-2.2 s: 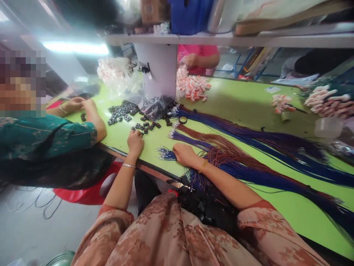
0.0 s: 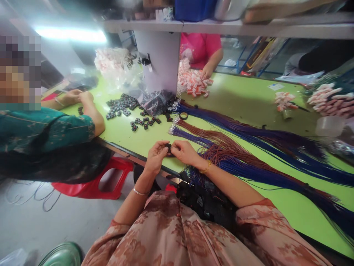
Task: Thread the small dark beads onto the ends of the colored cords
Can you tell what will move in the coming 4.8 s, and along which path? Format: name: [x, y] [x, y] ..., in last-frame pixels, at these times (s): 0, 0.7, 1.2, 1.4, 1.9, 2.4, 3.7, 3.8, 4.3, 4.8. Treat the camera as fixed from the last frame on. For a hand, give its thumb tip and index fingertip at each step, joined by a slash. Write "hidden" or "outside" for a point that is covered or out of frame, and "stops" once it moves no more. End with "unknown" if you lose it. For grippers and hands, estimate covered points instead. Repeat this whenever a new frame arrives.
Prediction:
right hand: [173, 149]/[175, 153] [185, 134]/[185, 134] [176, 133]/[177, 135] [173, 139]/[175, 142] [176, 146]/[180, 151] [176, 148]/[178, 151] [191, 126]/[191, 123] [191, 124]/[191, 122] [177, 124]/[177, 126] [178, 145]/[179, 146]

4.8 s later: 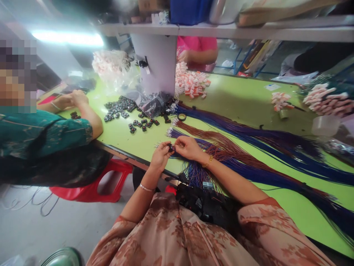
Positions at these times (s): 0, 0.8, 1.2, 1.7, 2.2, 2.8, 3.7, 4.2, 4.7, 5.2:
small black plastic bead: hidden hidden hidden hidden [145, 134] [163, 147] [166, 150] [166, 148] [168, 146] [168, 146]
left hand: [170, 147]/[169, 143] [173, 148]/[171, 145] [212, 202]/[228, 199] [145, 129]/[148, 126] [150, 136]/[146, 131] [162, 147]/[163, 141] [168, 150]/[165, 144] [166, 148]/[165, 144] [168, 146]/[167, 142] [167, 146]/[168, 141]
right hand: [176, 147]/[177, 148] [176, 150]/[176, 151] [177, 144]/[178, 146] [173, 149]/[174, 150] [173, 146]/[172, 148] [171, 148]/[173, 152] [169, 152]/[172, 156] [184, 134]/[184, 135] [172, 134]/[172, 136] [174, 147]/[178, 150]

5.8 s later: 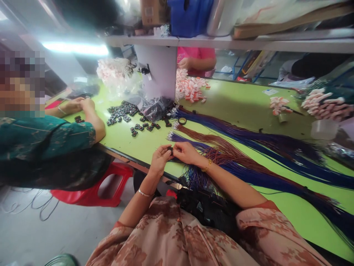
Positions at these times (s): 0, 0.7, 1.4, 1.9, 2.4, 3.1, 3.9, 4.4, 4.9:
left hand: [172, 151]/[170, 146] [173, 147]/[171, 146] [172, 148]/[171, 146] [171, 149]/[170, 146] [174, 151]/[171, 147] [218, 211]/[231, 207] [152, 135]/[151, 133] [154, 139]/[154, 140] [158, 147]/[158, 143]
right hand: [175, 152]/[177, 155] [185, 131]/[186, 132] [173, 133]/[172, 134] [176, 149]/[179, 150] [177, 150]/[178, 152] [177, 152]/[178, 152] [176, 151]/[175, 152] [171, 149]/[170, 150] [171, 150]/[171, 152]

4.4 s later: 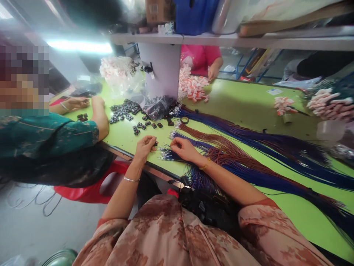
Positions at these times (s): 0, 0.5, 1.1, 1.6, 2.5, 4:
small black plastic bead: [155, 143] [160, 146] [167, 149] [170, 152] [170, 150] [172, 149]
left hand: [156, 137]/[156, 139] [161, 145]/[160, 141] [167, 149]/[168, 143] [171, 150]/[170, 145] [171, 148]/[171, 145] [171, 147]/[172, 142]
right hand: [173, 148]/[172, 149] [174, 149]/[174, 151] [172, 150]/[175, 154] [174, 152]/[175, 156] [185, 136]/[186, 136] [177, 150]/[178, 150]

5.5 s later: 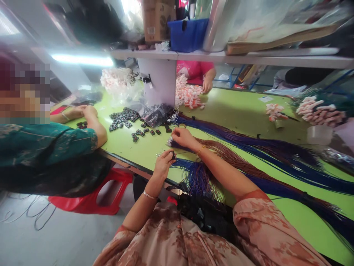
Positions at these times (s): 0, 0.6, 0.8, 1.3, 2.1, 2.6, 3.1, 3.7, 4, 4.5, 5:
small black plastic bead: hidden hidden hidden hidden hidden hidden [150, 145] [166, 155] [166, 156] [166, 160] [165, 157]
left hand: [173, 153]/[173, 151] [172, 153]/[172, 150] [171, 153]/[171, 150] [174, 154]/[172, 151] [232, 227]/[231, 206] [151, 137]/[155, 135] [149, 147]/[151, 143] [167, 156]/[166, 151] [167, 156]/[165, 152] [167, 159]/[164, 156] [167, 157]/[164, 155]
right hand: [174, 136]/[173, 138] [176, 154]/[178, 155] [176, 154]/[178, 155] [176, 155]/[178, 158] [173, 160]/[174, 159] [175, 156]/[174, 157] [170, 156]/[170, 157] [172, 156]/[174, 159] [172, 157]/[174, 161] [170, 162]/[170, 164] [183, 144]/[183, 145]

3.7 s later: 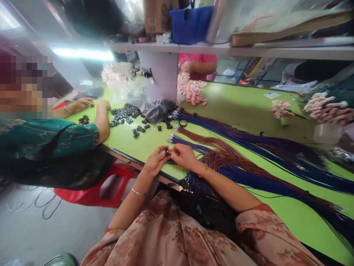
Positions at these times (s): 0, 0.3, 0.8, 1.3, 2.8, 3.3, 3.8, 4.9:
small black plastic bead: [166, 151] [166, 152] [166, 157] [165, 154] [171, 152] stops
right hand: [172, 152]/[174, 155] [172, 154]/[174, 157] [170, 159]/[170, 160] [184, 141]/[184, 142] [175, 153]/[176, 156] [176, 150]/[177, 152] [187, 131]/[187, 133] [175, 139]/[175, 140]

